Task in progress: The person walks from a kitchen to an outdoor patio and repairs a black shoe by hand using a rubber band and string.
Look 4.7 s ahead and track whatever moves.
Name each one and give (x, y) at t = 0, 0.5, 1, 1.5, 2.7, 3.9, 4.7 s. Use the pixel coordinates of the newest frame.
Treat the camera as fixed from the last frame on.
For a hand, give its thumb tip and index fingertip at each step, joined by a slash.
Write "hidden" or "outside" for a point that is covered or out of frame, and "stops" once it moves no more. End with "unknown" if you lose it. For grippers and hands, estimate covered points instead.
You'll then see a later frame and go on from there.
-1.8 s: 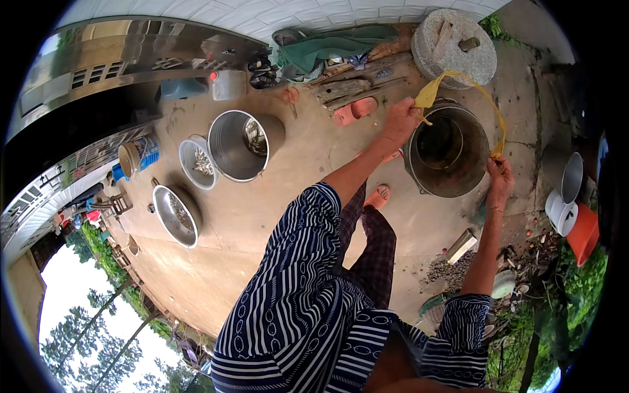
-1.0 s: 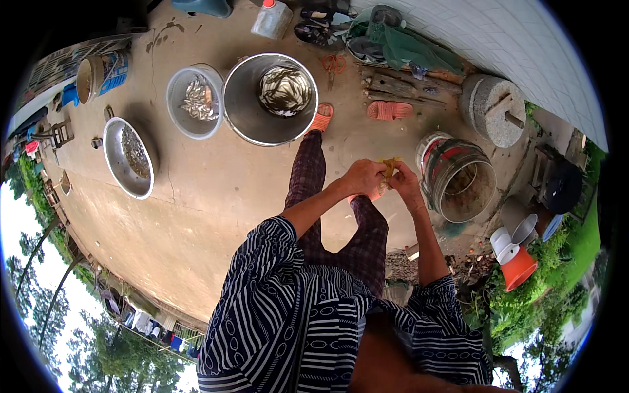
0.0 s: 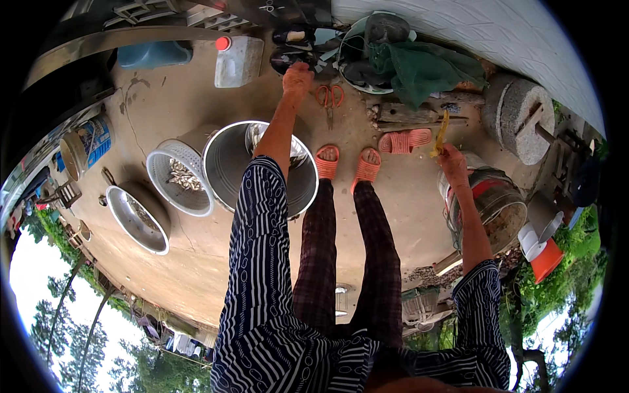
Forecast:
yellow rubber strip: (442, 131) (413, 128) (421, 116) (445, 175) stops
black sneaker: (295, 36) (281, 36) (301, 56) (347, 259) hidden hidden hidden
pale green rubber piece: (326, 37) (326, 37) (317, 29) (430, 37) hidden hidden hidden
left hand: (312, 71)/(308, 65) (298, 41)/(291, 33) (295, 55)/(292, 55) (384, 207)/(384, 172) unknown
right hand: (441, 154)/(441, 148) (404, 155)/(404, 151) (417, 152)/(419, 143) (426, 116)/(460, 69) unknown

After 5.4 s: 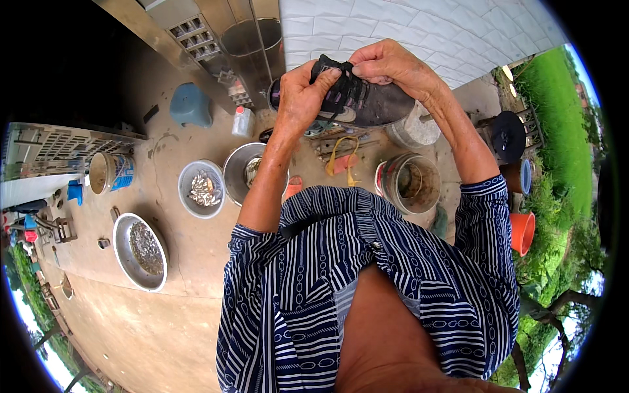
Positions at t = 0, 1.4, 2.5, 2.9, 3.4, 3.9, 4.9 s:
black sneaker: (349, 98) (343, 95) (337, 93) (342, 87) (345, 80) (343, 79) (351, 86)
black shoelace: (347, 77) (349, 79) (346, 74) (343, 62) (347, 60) (353, 61) (358, 48)
left hand: (337, 70)/(335, 75) (342, 65)/(342, 58) (332, 60)/(334, 55) (329, 52)/(331, 44) (325, 43)/(329, 40) (348, 52)/(347, 44) (334, 43)/(332, 39)
right hand: (357, 71)/(355, 75) (358, 64)/(354, 63) (356, 59)/(358, 55) (356, 55)/(360, 53) (354, 51)/(357, 45) (359, 44)/(365, 52) (379, 32)/(376, 29)

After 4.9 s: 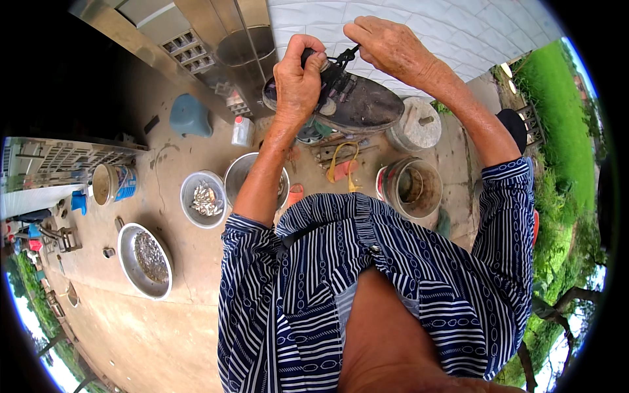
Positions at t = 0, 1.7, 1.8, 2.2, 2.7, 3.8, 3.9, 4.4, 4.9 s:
black sneaker: (339, 99) (327, 107) (328, 106) (337, 107) (339, 99) (341, 113) (345, 121) (331, 106) (330, 110)
black shoelace: (344, 59) (351, 33) (353, 30) (356, 33) (336, 54) (341, 59) (348, 72) (350, 73) (330, 74)
left hand: (319, 56)/(317, 51) (314, 59)/(311, 56) (316, 58)/(313, 55) (320, 58)/(318, 57) (318, 54)/(317, 53) (330, 70)/(325, 64) (335, 79)/(330, 71) (309, 71)/(310, 62) (311, 69)/(308, 56)
right hand: (365, 41)/(362, 38) outside/(435, 23) outside/(442, 18) outside (350, 54)/(347, 61) (363, 50)/(356, 61) (358, 57)/(356, 69) (394, 84)/(400, 83) (339, 66)/(334, 57)

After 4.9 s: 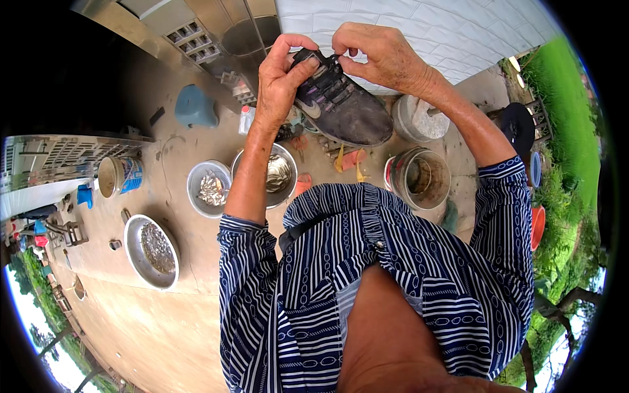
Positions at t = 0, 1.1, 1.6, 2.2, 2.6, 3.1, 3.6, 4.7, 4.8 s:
black sneaker: (337, 102) (343, 96) (304, 46) (331, 79) (343, 88) (339, 83) (341, 80) (343, 92) (341, 97)
black shoelace: (336, 65) (339, 56) (301, 88) (315, 112) (340, 74) (348, 69) (359, 40) (335, 74) (335, 79)
left hand: (316, 60)/(313, 47) (322, 60)/(319, 42) (269, 42)/(246, 30) (322, 53)/(305, 21) (333, 56)/(322, 30) (318, 52)/(297, 31) (316, 56)/(297, 39) (318, 69)/(305, 54) (320, 72)/(308, 57)
right hand: (345, 57)/(340, 47) (346, 44)/(350, 40) (369, 128)/(366, 120) (345, 76)/(344, 66) (347, 58)/(355, 61) (355, 62)/(356, 56) (404, 13)/(395, 10) (335, 68)/(342, 72) (338, 72)/(344, 75)

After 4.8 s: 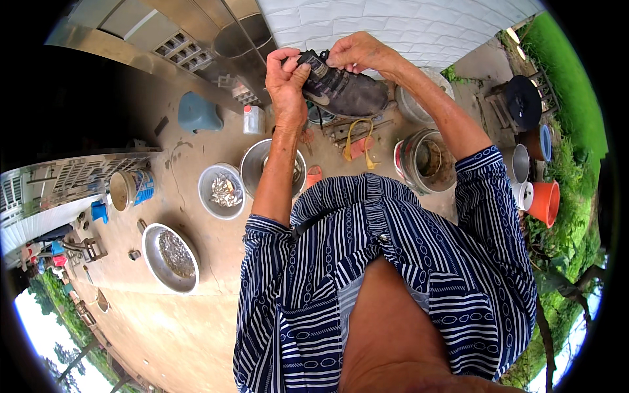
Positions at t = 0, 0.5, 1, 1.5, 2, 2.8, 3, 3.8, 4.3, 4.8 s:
black sneaker: (336, 88) (336, 81) (315, 48) (325, 49) (330, 45) (324, 40) (321, 43) (331, 58) (343, 77) (334, 67)
black shoelace: (328, 71) (322, 56) (334, 65) (331, 67) (342, 76) (336, 55) (335, 47) (335, 30) (369, 29) (337, 65)
left hand: (311, 66)/(296, 53) (320, 69)/(322, 68) (292, 51)/(290, 45) (307, 56)/(304, 47) (304, 49)/(295, 39) (317, 56)/(301, 37) (329, 65)/(315, 43) (320, 62)/(318, 42) (324, 77)/(328, 56) (319, 74)/(317, 52)
right hand: (330, 63)/(337, 66) (330, 60)/(330, 59) (349, 70)/(343, 61) (345, 72)/(333, 73) (365, 93)/(357, 98) (337, 55)/(345, 51) (345, 44)/(351, 47) (362, 22)/(359, 12) outside (360, 28)/(369, 23)

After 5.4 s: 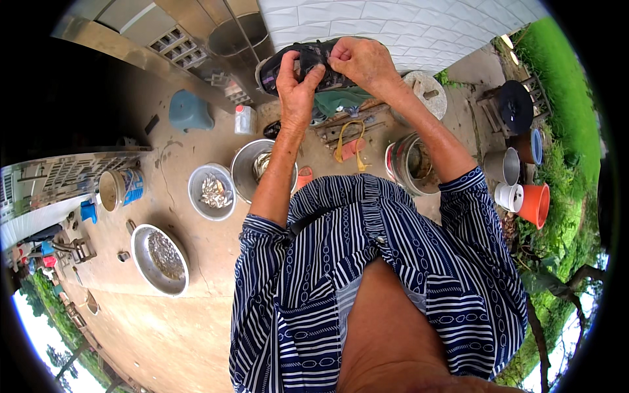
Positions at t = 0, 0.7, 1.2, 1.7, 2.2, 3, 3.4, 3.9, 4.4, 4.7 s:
black sneaker: (319, 65) (321, 61) (300, 55) (314, 63) (297, 40) (322, 58) (297, 49) (329, 70) (329, 60) (332, 69)
black shoelace: (327, 61) (328, 57) (337, 75) (328, 66) (336, 85) (342, 58) (340, 47) (354, 56) (371, 33) (385, 53)
left hand: (318, 66)/(307, 55) (314, 52)/(305, 48) (283, 48)/(272, 43) (312, 54)/(299, 47) (269, 39)/(259, 34) (329, 67)/(307, 40) (317, 65)/(313, 40) (360, 107)/(360, 79) (317, 73)/(311, 44) (311, 76)/(312, 45)
right hand: (334, 61)/(340, 58) (333, 57)/(345, 54) (365, 101)/(374, 95) (336, 58)/(348, 55) (372, 130)/(367, 122) (362, 40)/(370, 40) (365, 37)/(363, 39) (391, 46)/(392, 37) (403, 31)/(390, 30) (423, 32)/(434, 34)

